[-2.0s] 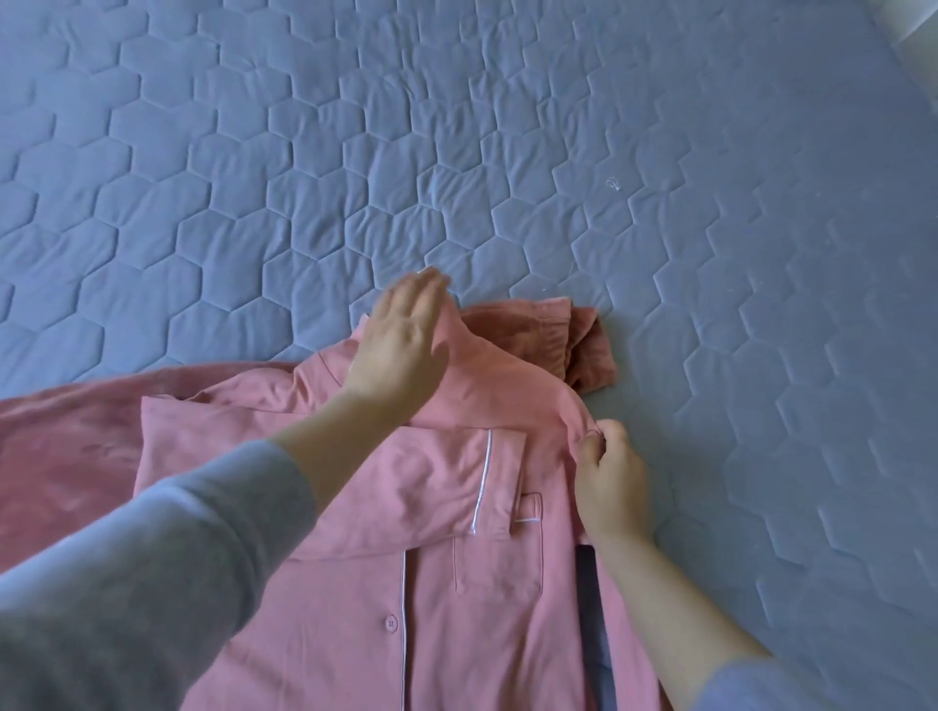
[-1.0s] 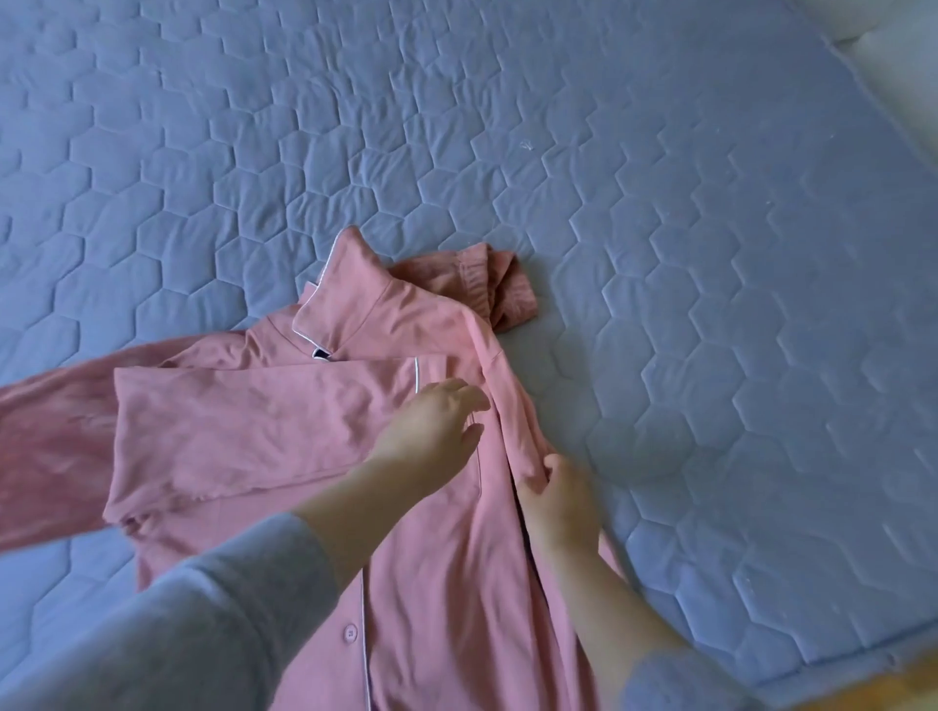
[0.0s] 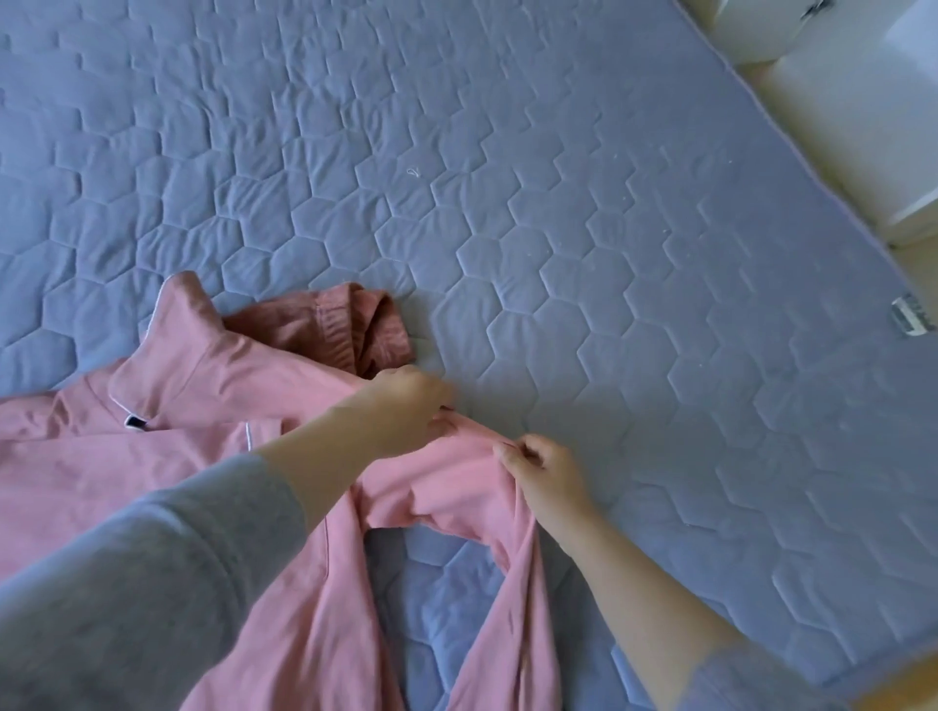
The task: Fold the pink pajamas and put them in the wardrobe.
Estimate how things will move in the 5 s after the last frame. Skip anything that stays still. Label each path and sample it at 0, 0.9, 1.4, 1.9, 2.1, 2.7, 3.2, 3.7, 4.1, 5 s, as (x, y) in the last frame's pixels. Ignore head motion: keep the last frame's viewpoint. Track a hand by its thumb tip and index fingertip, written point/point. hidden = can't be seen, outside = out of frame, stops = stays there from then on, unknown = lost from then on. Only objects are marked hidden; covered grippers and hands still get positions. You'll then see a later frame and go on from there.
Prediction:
pink pajama shirt with white piping: (293, 601) (281, 414) (272, 436) (336, 437) (338, 465) (398, 405) (610, 443) (649, 440) (671, 452) (168, 567)
left hand: (452, 420)/(450, 401) (456, 361)/(446, 362) (521, 377)/(510, 374) (563, 400)/(554, 407) (588, 438)/(599, 440) (631, 398)/(619, 369) (657, 381)/(652, 379) (712, 392)/(700, 394) (719, 394)/(731, 393) (614, 351)/(631, 343)
right hand: (498, 445)/(514, 470) (608, 405)/(596, 394) (631, 418)/(614, 418) (645, 427)/(650, 421) (607, 470)/(617, 440) (764, 389)/(773, 414) (735, 425)/(738, 441) (716, 445)/(724, 455) (723, 448)/(732, 457) (660, 454)/(672, 461)

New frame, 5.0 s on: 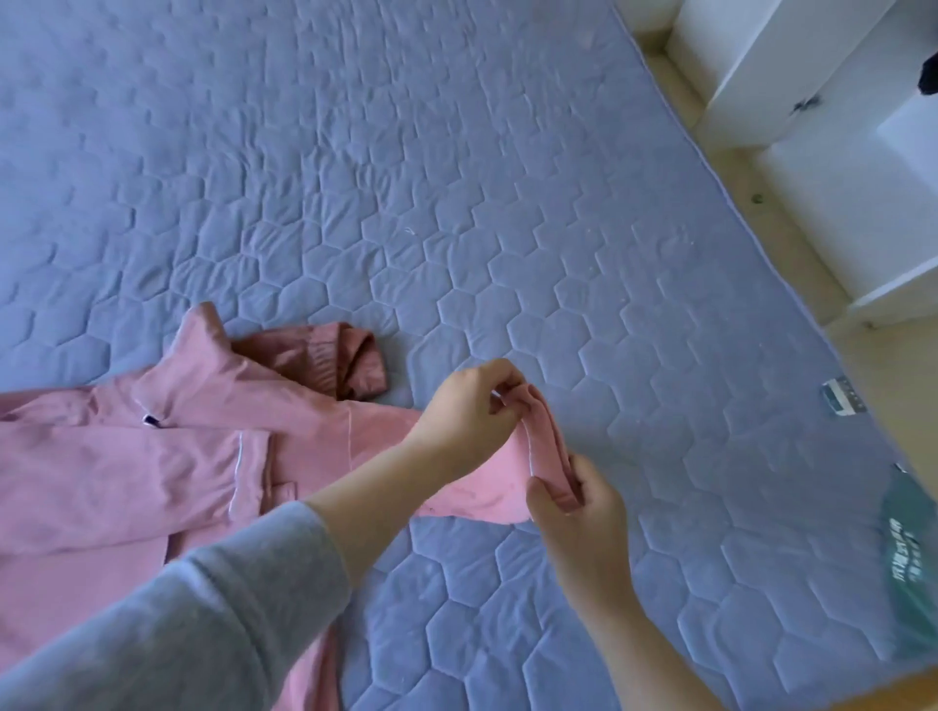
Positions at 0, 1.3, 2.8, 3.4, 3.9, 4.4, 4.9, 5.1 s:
pink pajama shirt with white piping: (154, 528) (16, 604) (116, 581) (190, 585) (168, 577) (112, 597) (112, 656) (130, 655)
left hand: (514, 406)/(524, 402) outside (139, 498)/(154, 466) (310, 426)/(305, 394) (311, 392)/(318, 381) (254, 573)/(259, 562) outside outside
right hand: (538, 491)/(542, 497) (22, 524)/(37, 481) (277, 559)/(297, 518) (333, 552)/(320, 534) (333, 538)/(323, 515) (336, 658)/(350, 635) outside outside

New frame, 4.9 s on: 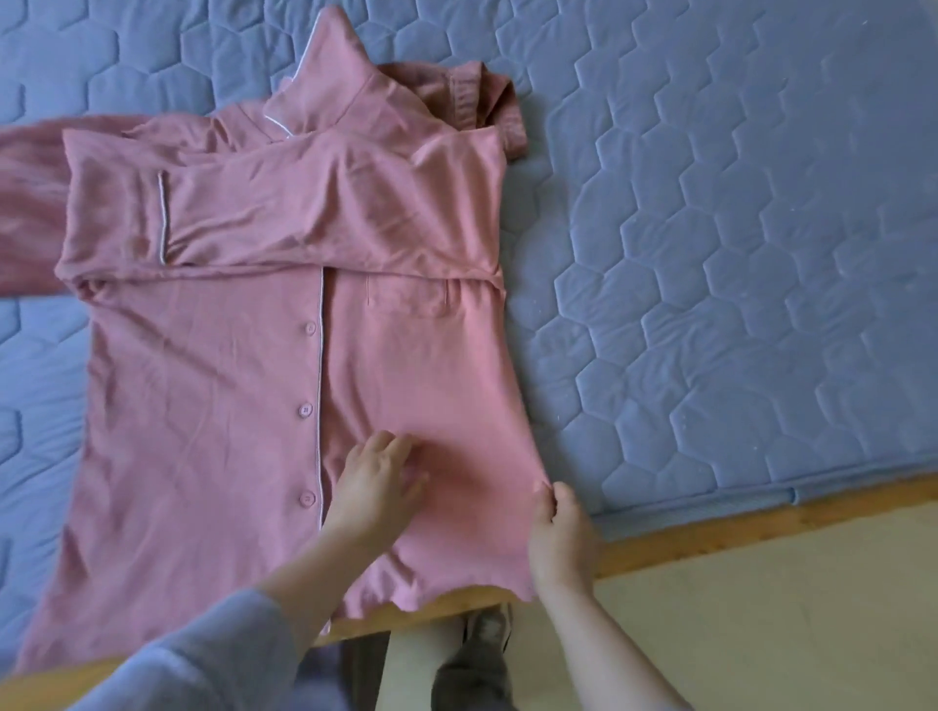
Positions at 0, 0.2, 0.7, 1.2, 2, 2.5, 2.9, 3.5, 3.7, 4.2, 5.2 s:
pink pajama shirt with white piping: (300, 359) (312, 366) (315, 368) (312, 372) (315, 363) (315, 363) (315, 363) (343, 354) (339, 350) (339, 342) (330, 327)
left hand: (420, 473)/(415, 448) (426, 489)/(418, 443) (419, 659)/(394, 589) (387, 630)/(397, 606) (336, 564)/(349, 549) (200, 452)/(230, 438) (248, 306)/(267, 292) (340, 184)/(322, 122) (349, 167)/(339, 145) (366, 187)/(348, 173) (347, 159)/(325, 149)
right hand: (542, 484)/(538, 506) (536, 514)/(539, 536) (550, 543)/(554, 558) (563, 544)/(565, 562) (511, 512)/(506, 505) (382, 419)/(370, 408) (398, 260)/(382, 251) (399, 191)/(402, 163) (410, 169)/(415, 155) (401, 160)/(408, 166) (379, 158)/(399, 155)

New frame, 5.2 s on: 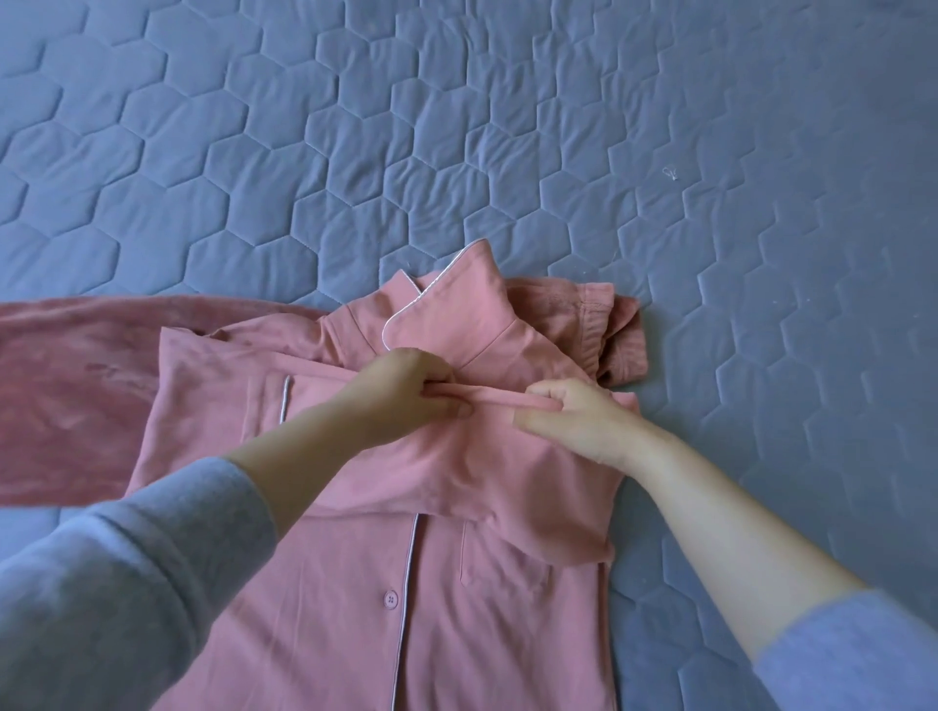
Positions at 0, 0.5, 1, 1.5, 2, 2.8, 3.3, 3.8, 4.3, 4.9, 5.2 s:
pink pajama shirt with white piping: (403, 564) (398, 559) (393, 558) (455, 641) (374, 621) (394, 552) (401, 548) (406, 542) (390, 556) (369, 700) (385, 693)
left hand: (466, 409)/(446, 401) (392, 399)/(349, 363) (351, 389)/(303, 401) (900, 325)/(803, 334) (495, 298)/(394, 313) (224, 367)/(219, 375) (252, 377)/(245, 349) (343, 390)/(311, 331) (297, 390)/(275, 387) (182, 692)/(167, 690) outside
right hand: (506, 421)/(531, 427) (504, 416)/(547, 392) (518, 441)/(536, 395) (672, 508)/(675, 470) (579, 494)/(601, 444) (484, 445)/(498, 411) (471, 411)/(486, 414) (498, 403)/(542, 352) (513, 427)/(540, 422) (541, 679)/(533, 666) outside

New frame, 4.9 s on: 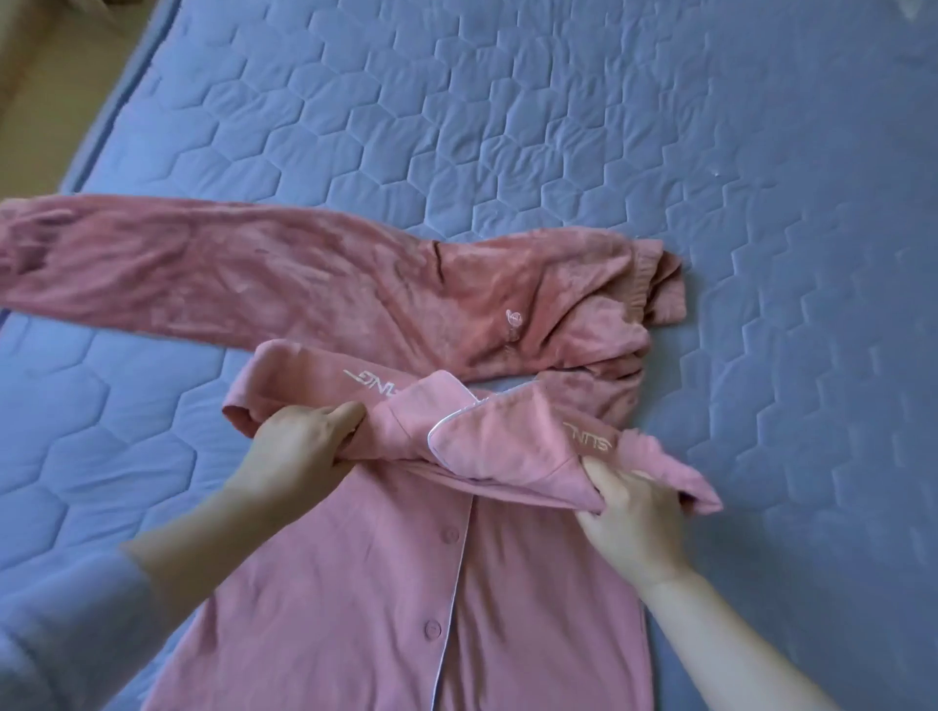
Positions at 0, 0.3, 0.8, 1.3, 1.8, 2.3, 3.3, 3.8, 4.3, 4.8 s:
pink pajama shirt with white piping: (440, 535) (440, 568) (436, 569) (435, 573) (434, 572) (439, 588) (347, 571) (349, 569) (371, 608) (480, 651)
left hand: (337, 453)/(333, 443) (355, 551)/(340, 518) (365, 607)/(371, 565) (393, 604)/(358, 594) (363, 666)/(360, 639) (341, 613)/(337, 614) (224, 581)/(205, 567) (201, 599)/(172, 623) (172, 633)/(173, 656) (275, 701)/outside
right hand: (591, 501)/(588, 485) (526, 586)/(543, 548) (526, 664)/(516, 628) (469, 628)/(481, 652) (469, 710)/(492, 697) (509, 656)/(499, 644) (295, 402)/(296, 369) (296, 392)/(284, 384) (290, 405)/(286, 385) (415, 417)/(401, 403)

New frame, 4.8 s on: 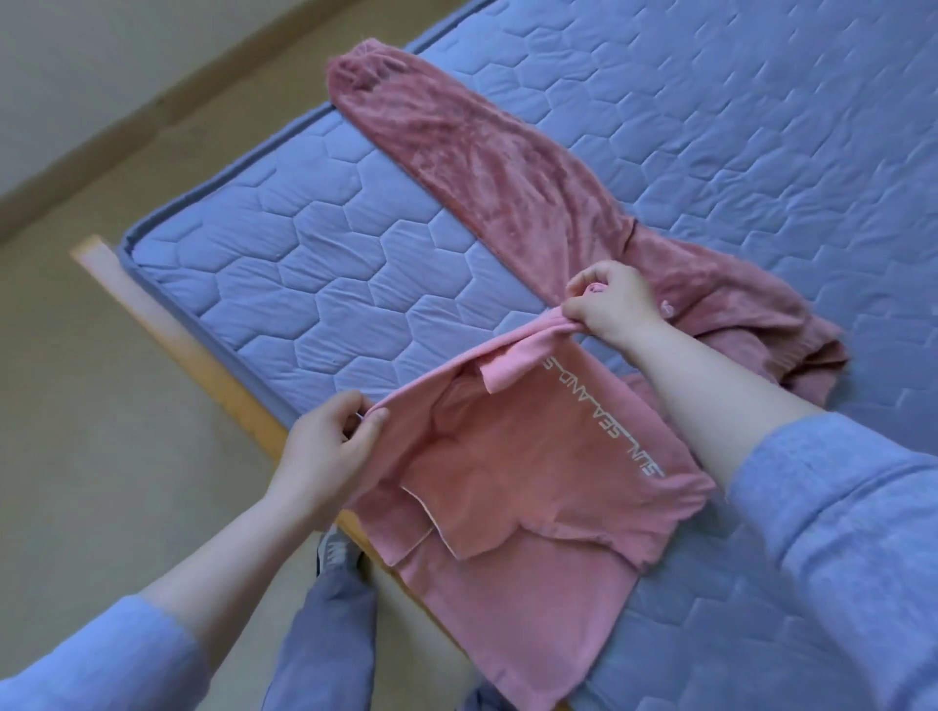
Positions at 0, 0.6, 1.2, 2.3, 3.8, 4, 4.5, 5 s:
pink pajama shirt with white piping: (520, 484) (585, 535) (558, 524) (558, 513) (557, 533) (555, 527) (569, 537) (591, 571)
left hand: (383, 408)/(376, 430) (573, 627)/(556, 650) (532, 668)/(535, 654) (552, 683)/(545, 683) (540, 491)/(514, 461) (543, 494)/(514, 454) (540, 492)/(518, 466) (580, 496)/(552, 450)
right hand: (570, 307)/(566, 291) (705, 432)/(727, 383) (643, 504)/(640, 494) (608, 581)/(613, 585) (619, 567)/(644, 585) (616, 556)/(626, 566) (652, 580)/(645, 590) (736, 619)/(715, 620)

